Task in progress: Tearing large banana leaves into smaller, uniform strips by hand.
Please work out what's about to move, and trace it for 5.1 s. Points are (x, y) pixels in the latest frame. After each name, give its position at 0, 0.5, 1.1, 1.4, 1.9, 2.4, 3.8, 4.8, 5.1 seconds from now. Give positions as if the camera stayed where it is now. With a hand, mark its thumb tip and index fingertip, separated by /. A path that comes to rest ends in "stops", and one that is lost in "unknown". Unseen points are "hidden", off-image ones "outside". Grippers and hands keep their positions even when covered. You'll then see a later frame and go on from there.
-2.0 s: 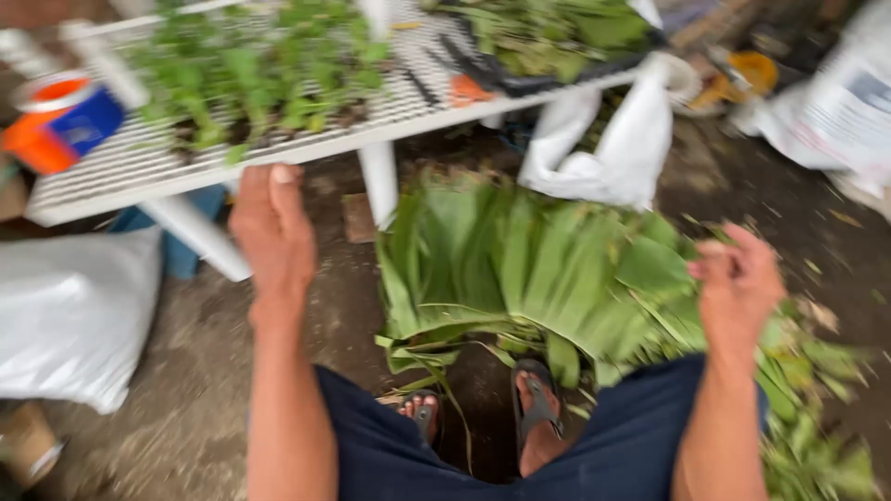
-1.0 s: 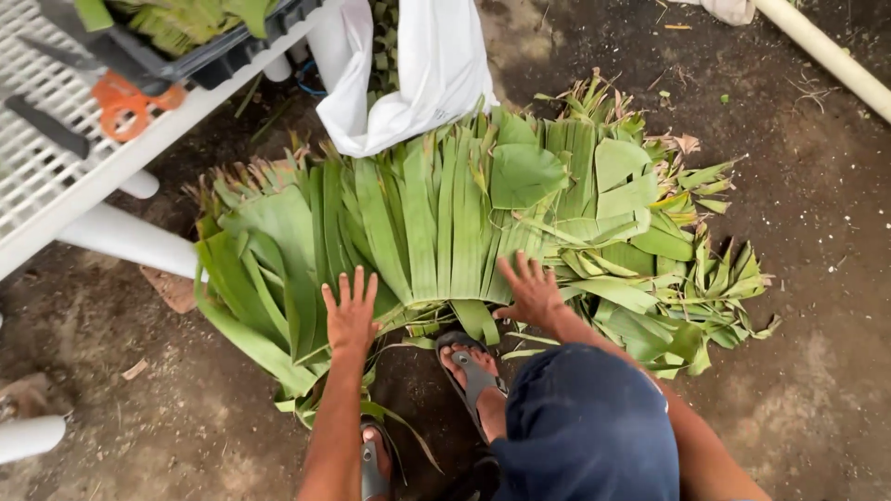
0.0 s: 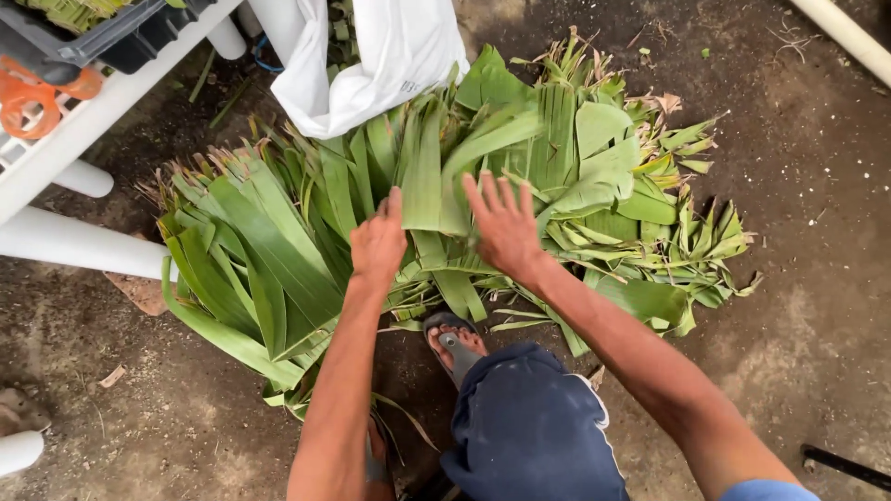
large banana leaf: (459, 174) (445, 190) (416, 200) (406, 221) (405, 218) (446, 188) (450, 215) (434, 175) (452, 166)
ragged banana leaf section: hidden hidden hidden hidden hidden hidden hidden (284, 238) (290, 219)
left hand: (391, 232)/(395, 190) (278, 249)/(252, 231) (313, 281)/(264, 248) (212, 318)/(222, 312) (221, 315)/(198, 322) (216, 352)/(215, 338) (274, 329)/(277, 317) (285, 342)/(290, 351) (296, 346)/(289, 354)
right hand: (473, 244)/(464, 178) (519, 261)/(522, 254) (322, 266)/(292, 256) (403, 253)/(407, 230) (465, 260)/(463, 234) (643, 108)/(637, 122) (479, 252)/(504, 210) (371, 232)/(374, 242) (374, 207)/(389, 223)

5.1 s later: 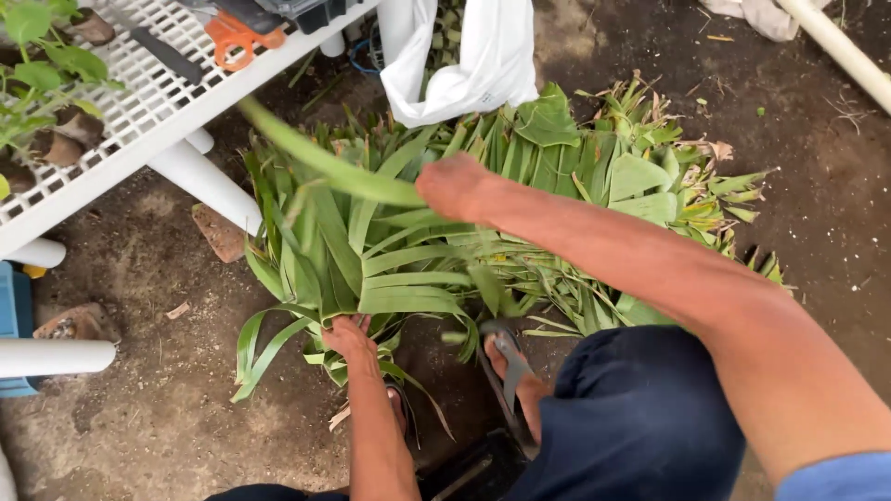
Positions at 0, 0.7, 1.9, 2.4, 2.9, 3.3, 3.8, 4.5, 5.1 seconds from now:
ragged banana leaf section: (369, 184) hidden (170, 340) (193, 338) (189, 324) (226, 303) (327, 243) (455, 306) (344, 237)
left hand: (335, 315)/(325, 323) (309, 326)/(320, 310) (152, 386)/(132, 386) (186, 375)/(153, 400) (159, 360)/(168, 363) (190, 263)/(192, 272) (286, 193)/(285, 199) (441, 272)/(442, 185) (308, 174)/(339, 160)

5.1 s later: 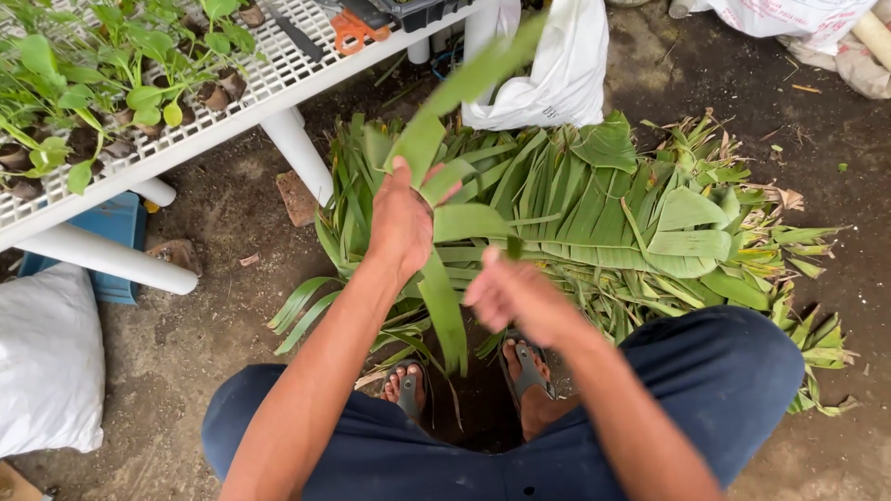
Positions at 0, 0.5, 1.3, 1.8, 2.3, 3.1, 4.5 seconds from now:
ragged banana leaf section: (429, 195) (395, 167) (388, 199) (378, 253) (382, 271) stops
narrow banana leaf strips: hidden hidden hidden (439, 264) (464, 249) (488, 226) (478, 225)
left hand: (398, 158)/(422, 153) (324, 156)/(354, 138) (312, 212)/(316, 210) (369, 283)/(390, 278) (434, 258)/(444, 249) (459, 249)/(464, 241) (453, 251)/(457, 252)
right hand: (489, 245)/(464, 288) (452, 246)/(424, 240) (496, 207)/(493, 209) (460, 251)/(466, 251) (477, 236)/(477, 237) (488, 231)/(496, 235) (473, 244)/(476, 240)

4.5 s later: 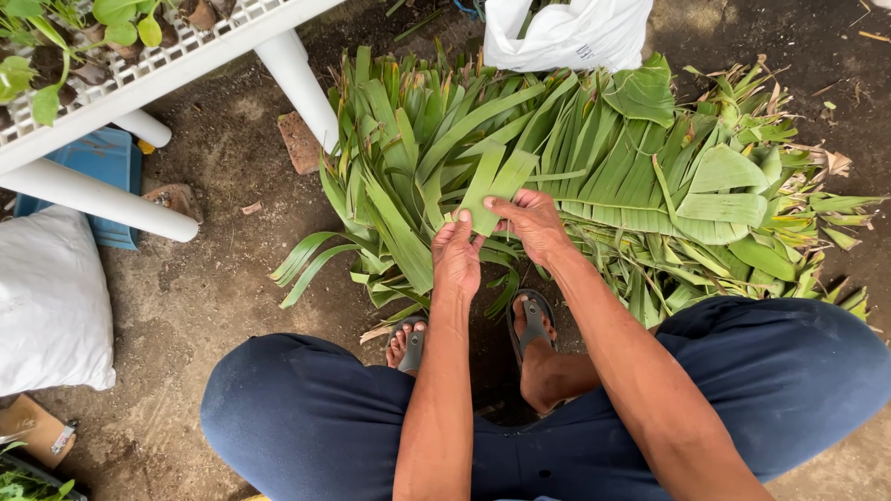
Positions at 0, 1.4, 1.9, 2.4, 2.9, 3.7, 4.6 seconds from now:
narrow banana leaf strips: (494, 185) (494, 186) (493, 188) (494, 189) (509, 161) (477, 186) (493, 189)
right hand: (488, 206)/(491, 201) (489, 206)/(491, 200) (491, 208)/(493, 203) (487, 209)/(487, 202) (547, 105)/(555, 109) (472, 215)/(476, 214) (488, 211)/(494, 194)

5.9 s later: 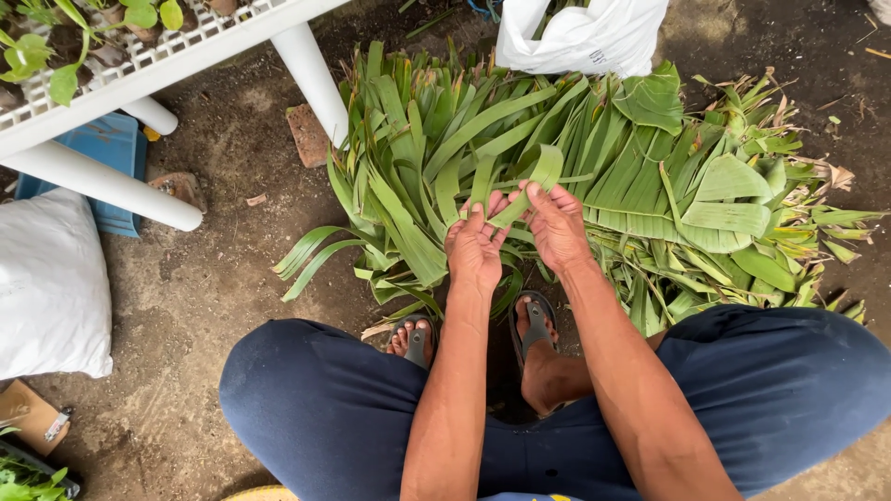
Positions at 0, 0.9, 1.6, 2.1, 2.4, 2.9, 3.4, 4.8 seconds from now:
narrow banana leaf strips: (512, 192) (511, 199) (510, 208) (510, 219) (518, 225) (498, 214) (506, 218) (517, 205)
left hand: (482, 203)/(482, 198) (474, 204)/(481, 209) (463, 207)/(475, 209) (474, 211)/(485, 213) (503, 214)/(506, 221) (483, 200)/(496, 194) (487, 204)/(488, 208) (494, 208)/(499, 204)
right hand: (528, 190)/(521, 181) (489, 208)/(495, 206) (498, 218)/(498, 211) (511, 253)/(500, 243) (506, 269)/(494, 253) (521, 337)/(532, 340) (505, 246)/(509, 255) (515, 229)/(516, 226)

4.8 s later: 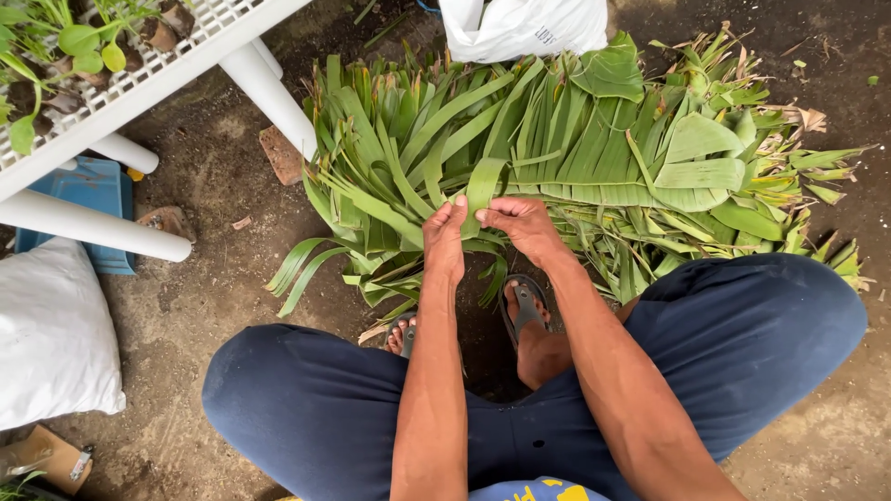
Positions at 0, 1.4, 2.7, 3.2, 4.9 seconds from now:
narrow banana leaf strips: (480, 192) (469, 199) (502, 197) (489, 199) (458, 190)
left hand: (460, 198)/(466, 193) (463, 216)/(458, 210) (498, 214)/(493, 212) (485, 204)/(484, 200) (466, 196)/(459, 190)
right hand: (479, 214)/(480, 212) (642, 87)/(625, 86) (508, 197)/(508, 196) (505, 203)/(506, 202) unknown

